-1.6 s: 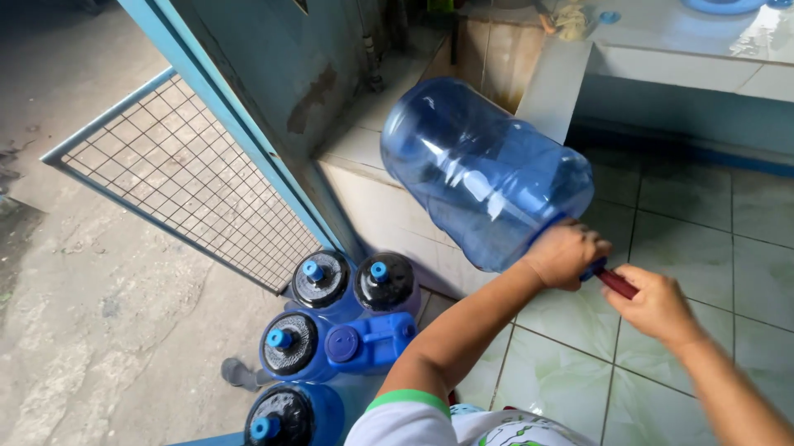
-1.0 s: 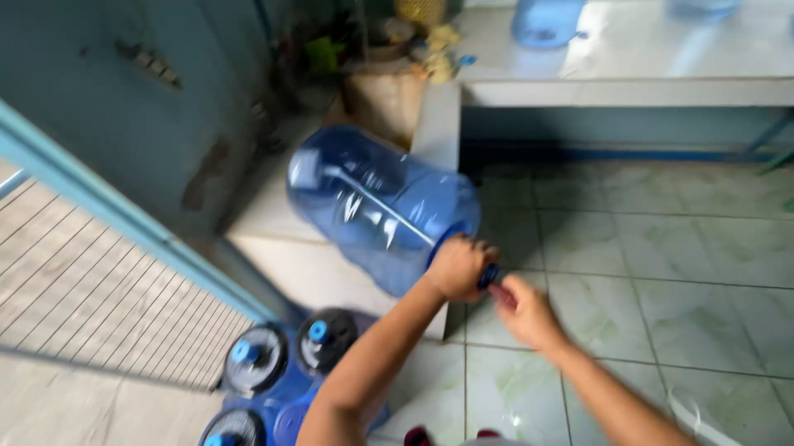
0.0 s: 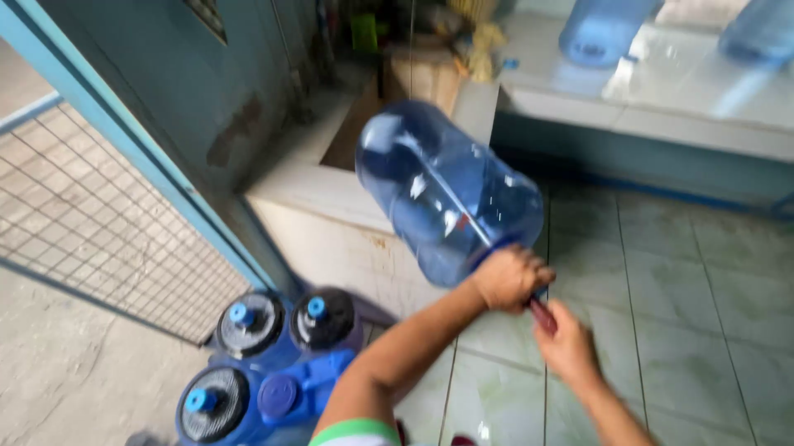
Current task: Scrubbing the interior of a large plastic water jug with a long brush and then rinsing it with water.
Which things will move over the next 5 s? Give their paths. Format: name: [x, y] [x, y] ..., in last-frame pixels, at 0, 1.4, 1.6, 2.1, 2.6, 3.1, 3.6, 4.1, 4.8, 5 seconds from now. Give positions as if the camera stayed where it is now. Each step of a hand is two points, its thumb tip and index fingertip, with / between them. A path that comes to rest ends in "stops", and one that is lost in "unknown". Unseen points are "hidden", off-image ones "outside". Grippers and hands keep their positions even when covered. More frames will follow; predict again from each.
large translucent blue water jug: [450, 195] [464, 201] [522, 170] [630, 135] [413, 228] [417, 243] [422, 238] [402, 229] [413, 224] [402, 220]
long metal bottle brush with red handle: [474, 225] [485, 241] [550, 210] [651, 190] [453, 249] [430, 286] [430, 295] [448, 270] [446, 271] [423, 270]
left hand: [528, 308]/[544, 284] [522, 312]/[543, 295] [563, 303]/[597, 290] [637, 333]/[691, 341] [477, 347]/[501, 340] [438, 375]/[462, 377] [445, 384]/[469, 384] [440, 379]/[473, 362] [435, 368]/[461, 360] [433, 373]/[471, 356]
right hand: [539, 322]/[546, 318] [543, 334]/[550, 320] [557, 331]/[560, 330] [593, 358]/[628, 353] [498, 386]/[512, 381] [457, 417]/[473, 423] [459, 422]/[467, 406] [450, 411]/[456, 413] [444, 400]/[453, 391] [473, 406]/[479, 390]

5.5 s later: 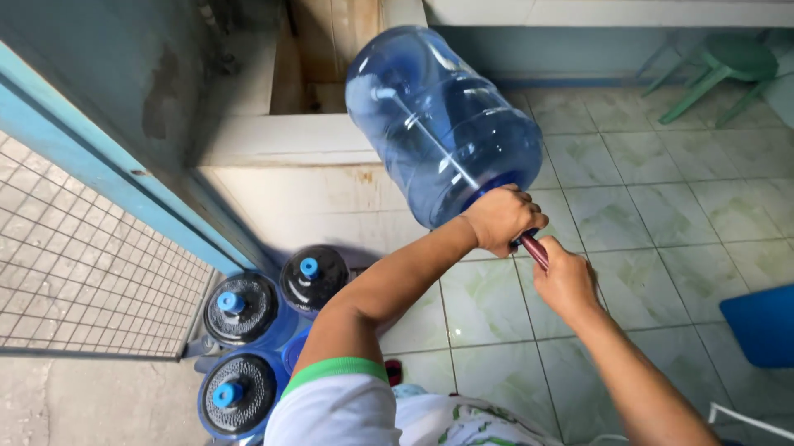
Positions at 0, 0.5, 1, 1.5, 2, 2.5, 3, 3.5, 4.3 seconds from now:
large translucent blue water jug: [443, 128] [441, 126] [439, 127] [460, 121] [572, 58] [668, 29] [550, 84] [471, 136] [417, 156]
long metal bottle brush with red handle: [462, 172] [458, 175] [466, 178] [490, 190] [590, 116] [709, 52] [584, 115] [513, 147] [462, 194]
left hand: [509, 247]/[530, 229] [510, 254]/[544, 228] [509, 250]/[530, 228] [521, 240]/[546, 228] [582, 210]/[608, 215] [676, 175]/[740, 167] [593, 197]/[640, 178] [579, 177]/[585, 150] [474, 191]/[458, 156]
right hand: [540, 271]/[543, 256] [543, 266]/[544, 257] [539, 276]/[548, 254] [553, 286]/[557, 260] [548, 265]/[556, 239] [680, 225]/[692, 190] [617, 225]/[625, 202] [699, 145]/[654, 155] [449, 127]/[466, 178]

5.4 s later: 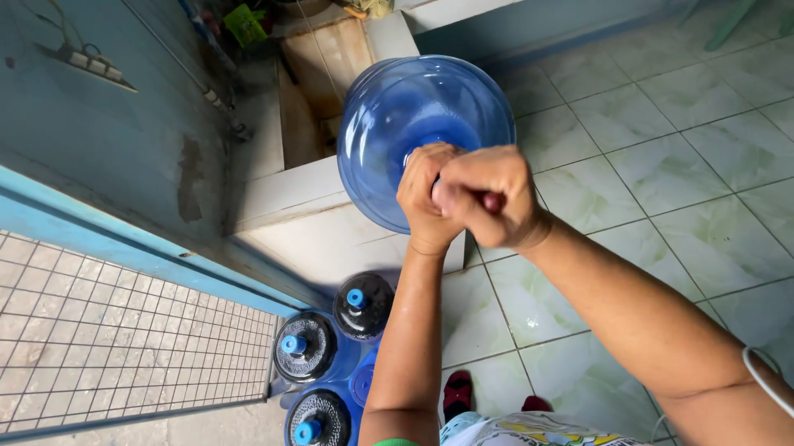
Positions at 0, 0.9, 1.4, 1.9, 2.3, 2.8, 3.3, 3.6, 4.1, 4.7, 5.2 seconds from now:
large translucent blue water jug: [426, 136] [439, 141] [449, 136] [452, 155] [452, 163] [428, 182] [452, 171] [468, 163] [413, 177] [426, 193] [438, 183]
long metal bottle brush with red handle: [484, 201] [518, 202] [518, 192] [611, 228] [573, 261] [523, 259] [484, 212] [482, 199] [489, 260] [451, 214] [465, 226]
left hand: [475, 174]/[455, 161] [504, 198]/[486, 172] [513, 215]/[512, 190] [562, 241]/[586, 216] [545, 267]/[570, 246] [539, 253]/[556, 242] [559, 265]/[571, 257] [539, 293]/[550, 270] [502, 224]/[491, 227] [513, 248]/[502, 244] [520, 256]/[518, 258]
right hand: [442, 189]/[459, 204] [498, 180]/[499, 209] [554, 171]/[540, 203] outside/[783, 268] [671, 332]/[682, 322] [601, 324]/[617, 329] [561, 305]/[577, 312] [533, 292]/[548, 300] [562, 346]/[573, 352] [536, 319]/[552, 324] [541, 341]/[558, 351]

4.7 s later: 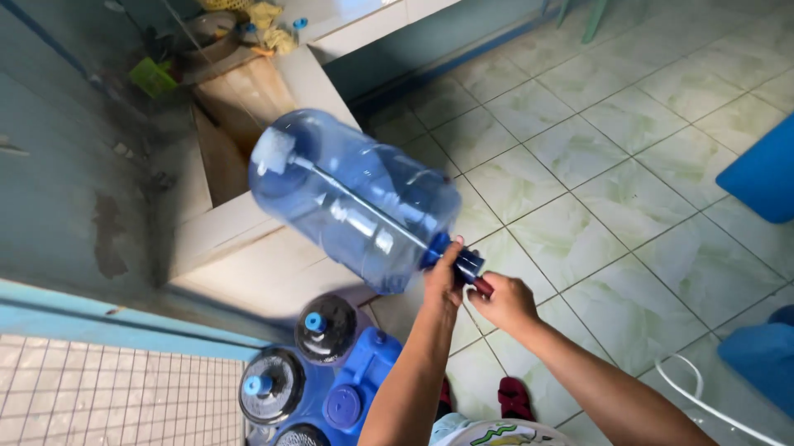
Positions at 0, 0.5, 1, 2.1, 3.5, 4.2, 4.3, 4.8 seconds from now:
large translucent blue water jug: [356, 201] [365, 189] [347, 161] [375, 115] [277, 35] [273, 37] [270, 21] [278, 11]
long metal bottle brush with red handle: [385, 217] [402, 226] [437, 251] [459, 197] [417, 63] [401, 72] [400, 66] [409, 58]
left hand: [448, 237]/[440, 236] [455, 243]/[455, 246] [429, 229]/[432, 229] [448, 155]/[451, 160] [347, 31]/[352, 40] [333, 27]/[338, 37] [330, 16]/[335, 29] [334, 8]/[341, 18]
right hand: [482, 300]/[497, 301] [491, 320]/[508, 326] [496, 342]/[510, 344] [529, 264]/[546, 275] [472, 42]/[482, 45] [461, 72]/[477, 75] [462, 63]/[477, 64] [479, 57]/[492, 62]

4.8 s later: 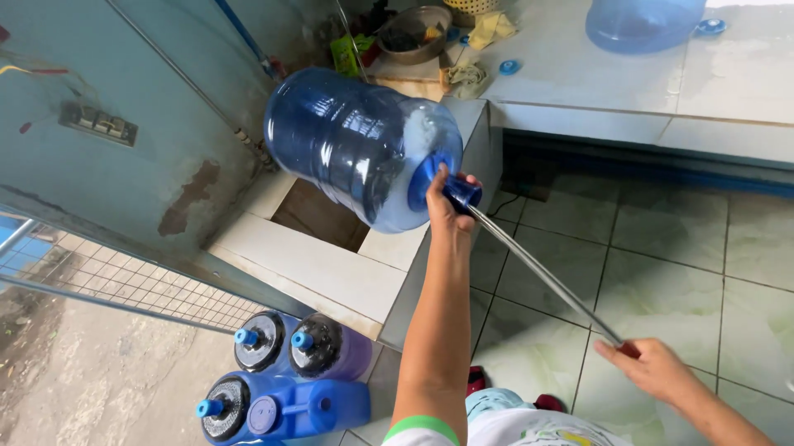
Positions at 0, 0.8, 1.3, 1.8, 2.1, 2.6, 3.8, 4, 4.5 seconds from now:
large translucent blue water jug: [363, 149] [366, 162] [360, 147] [390, 144] [400, 122] [361, 138] [393, 169] stops
long metal bottle brush with red handle: [521, 255] [530, 266] [518, 262] [528, 249] [530, 260] [528, 205] [426, 76] [415, 62] [413, 66]
left hand: [442, 165]/[452, 174] [433, 174]/[445, 183] [440, 177]/[450, 182] [476, 184]/[478, 185] [474, 177]/[480, 178] [410, 124]/[421, 132] [375, 136]/[389, 135] [374, 148]/[387, 145] [386, 162]/[377, 163]
right hand: [602, 346]/[624, 364] [611, 361]/[636, 379] [584, 338]/[604, 353] [594, 325]/[605, 339] [572, 354]/[573, 349] [567, 339]/[569, 336] [457, 134]/[459, 115] [431, 121]/[431, 101] [380, 137]/[376, 144]

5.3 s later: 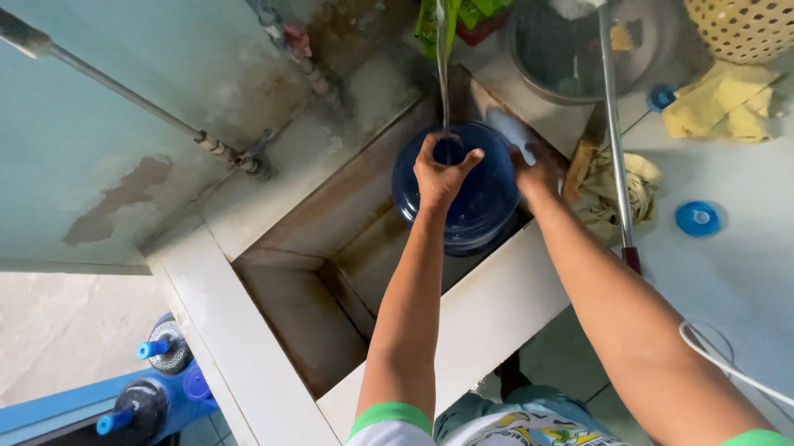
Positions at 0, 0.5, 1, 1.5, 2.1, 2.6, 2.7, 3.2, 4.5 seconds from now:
large translucent blue water jug: [457, 186] [457, 185] [453, 186] [426, 194] [308, 194] [358, 206] [358, 200] [351, 142] [344, 153]
left hand: [481, 152]/[454, 140] [483, 138]/[458, 127] [479, 138]/[451, 127] [361, 176]/[330, 164] [148, 317]/[157, 306] [218, 284]/[230, 283] [232, 283]/[248, 281] [356, 228]/[343, 228] [385, 200]/[394, 184]
right hand: [513, 146]/[527, 143] [516, 144]/[498, 163] [512, 144]/[501, 157] [520, 145]/[524, 127] [408, 101]/[426, 106] [412, 111]/[437, 117] [410, 108]/[437, 108] [288, 210]/[304, 122] [289, 297]/[272, 222]

